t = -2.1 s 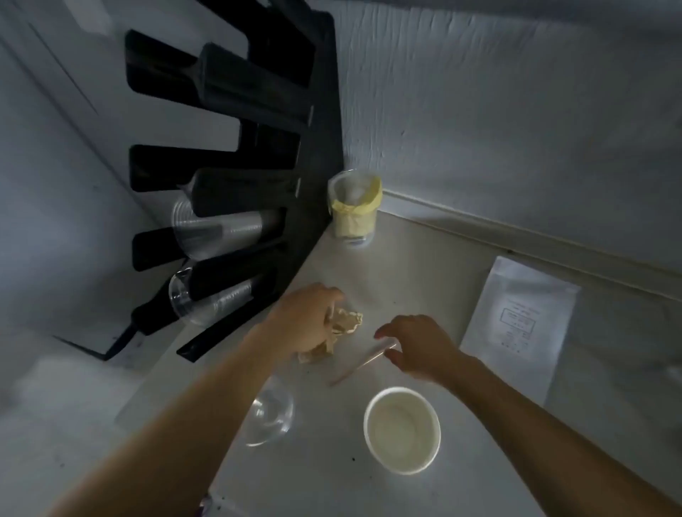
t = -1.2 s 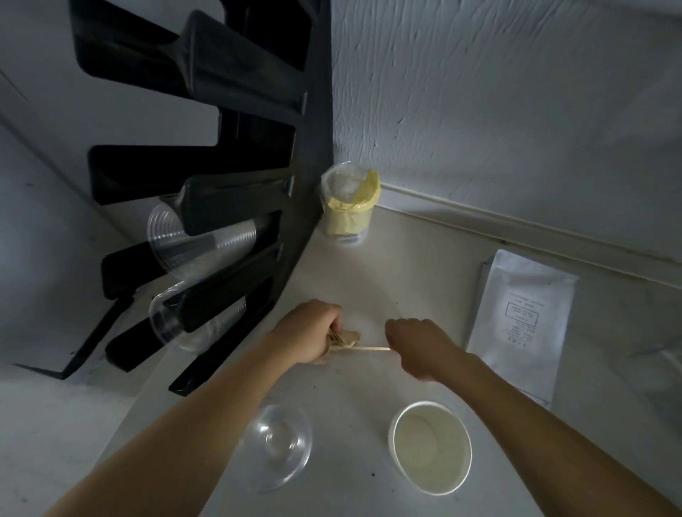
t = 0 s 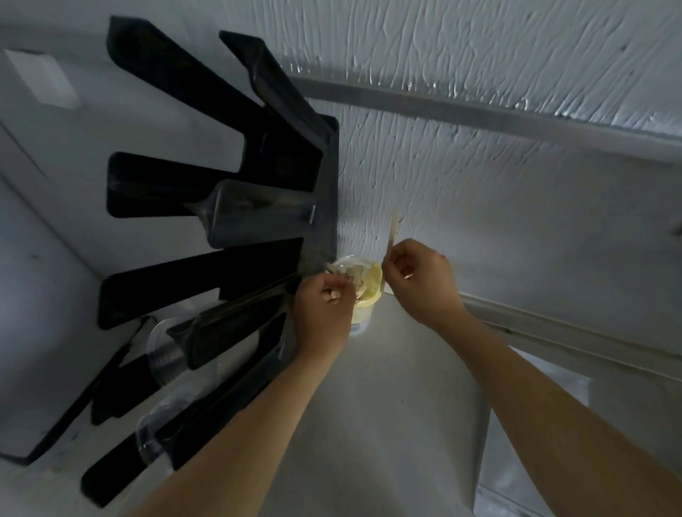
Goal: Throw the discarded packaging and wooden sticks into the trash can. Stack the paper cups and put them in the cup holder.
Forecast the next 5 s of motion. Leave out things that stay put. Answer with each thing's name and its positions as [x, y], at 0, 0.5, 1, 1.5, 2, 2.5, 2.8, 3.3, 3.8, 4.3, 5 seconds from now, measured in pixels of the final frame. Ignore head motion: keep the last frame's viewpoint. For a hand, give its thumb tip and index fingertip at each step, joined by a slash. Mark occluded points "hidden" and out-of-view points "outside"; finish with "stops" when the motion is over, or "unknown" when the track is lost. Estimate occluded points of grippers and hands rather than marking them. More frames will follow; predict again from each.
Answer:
wooden stir stick: [390, 247] [370, 272] [372, 288] [372, 288] [372, 288] [372, 288] hidden hidden hidden hidden hidden
left hand: [348, 285]/[344, 283] [359, 280]/[348, 257] [356, 347]/[350, 330] outside outside outside outside outside outside outside outside
right hand: [386, 262]/[389, 264] [379, 268]/[379, 259] [414, 340]/[411, 325] outside outside outside outside outside outside outside outside

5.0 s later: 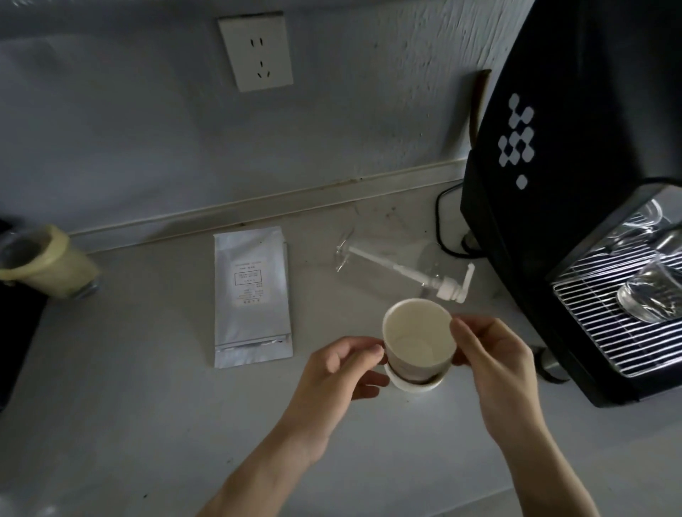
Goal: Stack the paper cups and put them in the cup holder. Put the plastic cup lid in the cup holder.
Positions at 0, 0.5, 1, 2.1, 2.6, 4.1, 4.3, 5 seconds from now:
short white paper cup stack: [418, 339] [402, 346] [272, 330] outside outside outside stops
white paper cup stack: [416, 383] [403, 382] [262, 279] outside outside hidden hidden hidden
left hand: [380, 353]/[388, 351] [383, 364]/[378, 354] [227, 365]/[209, 306] unknown
right hand: [452, 327]/[448, 326] [436, 334]/[417, 335] [288, 336]/[289, 293] outside outside outside outside outside/[14, 516]

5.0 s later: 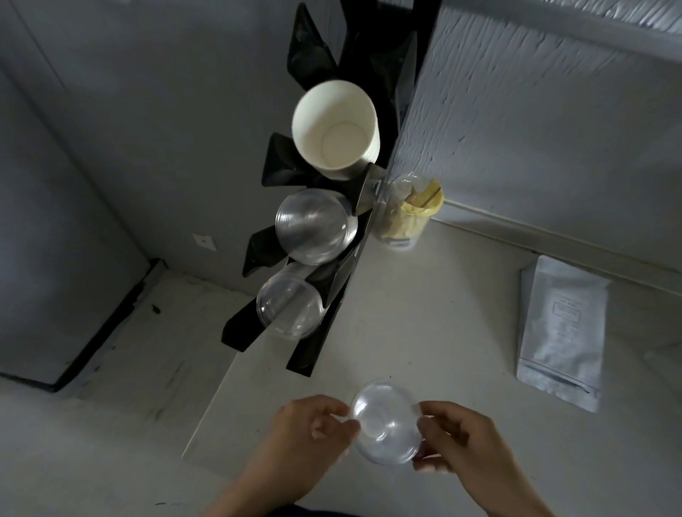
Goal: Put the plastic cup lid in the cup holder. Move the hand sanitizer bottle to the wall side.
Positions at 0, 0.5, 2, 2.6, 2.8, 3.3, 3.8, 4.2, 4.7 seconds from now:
clear plastic cup: [385, 423] [383, 398] [283, 311] [283, 311] [283, 311] hidden hidden hidden hidden
left hand: [356, 430]/[349, 424] [351, 437]/[334, 396] [374, 396]/[358, 334] [527, 421]/[499, 344] [578, 434]/[544, 354] outside/[663, 370] outside outside outside
right hand: [422, 428]/[414, 418] [432, 412]/[420, 384] [385, 377]/[407, 311] [536, 421]/[559, 362] [585, 435]/[609, 377] outside outside outside outside

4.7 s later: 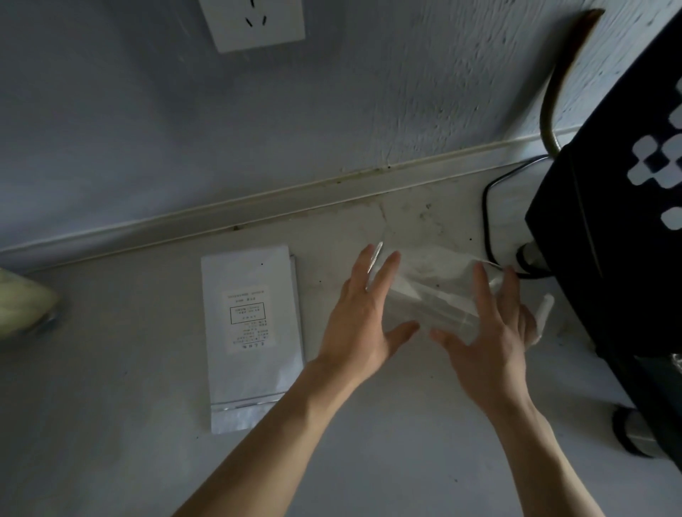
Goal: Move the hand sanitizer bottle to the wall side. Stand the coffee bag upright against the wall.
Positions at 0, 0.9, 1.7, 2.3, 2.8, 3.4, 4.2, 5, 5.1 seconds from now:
clear pump sanitizer bottle: [439, 294] [421, 307] [387, 269] [416, 189] [422, 187] stops
white coffee bag: [252, 336] [252, 336] [252, 336] [252, 336] [252, 336] [252, 336] [252, 338] [238, 280] [239, 271]
left hand: [419, 325]/[394, 253] [401, 366]/[355, 260] [394, 341]/[364, 286] [421, 244]/[380, 192] [420, 240]/[383, 184] [341, 299]/[319, 228] [233, 370]/[194, 322] [158, 313]/[176, 275] [148, 299]/[184, 264]
right hand: [431, 332]/[479, 268] [423, 361]/[410, 282] [396, 324]/[416, 256] [412, 230]/[437, 182] [422, 228]/[445, 184] [397, 274]/[435, 223] [306, 342]/[284, 308] [298, 264]/[281, 247] [309, 251]/[292, 234]

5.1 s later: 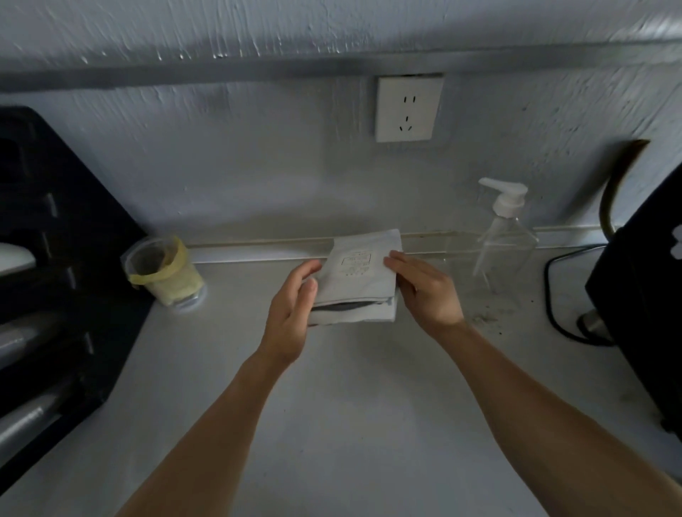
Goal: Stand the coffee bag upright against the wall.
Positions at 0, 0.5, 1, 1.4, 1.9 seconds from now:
white coffee bag: [356, 277] [391, 256] [402, 245] [403, 244] [410, 238]
left hand: [314, 274]/[326, 262] [355, 237]/[364, 219] [369, 241]/[382, 230] [374, 264]/[375, 256] [375, 266]/[367, 258]
right hand: [404, 275]/[395, 260] [437, 250]/[422, 243] [447, 242]/[428, 245] [442, 258]/[433, 257] [451, 257]/[446, 253]

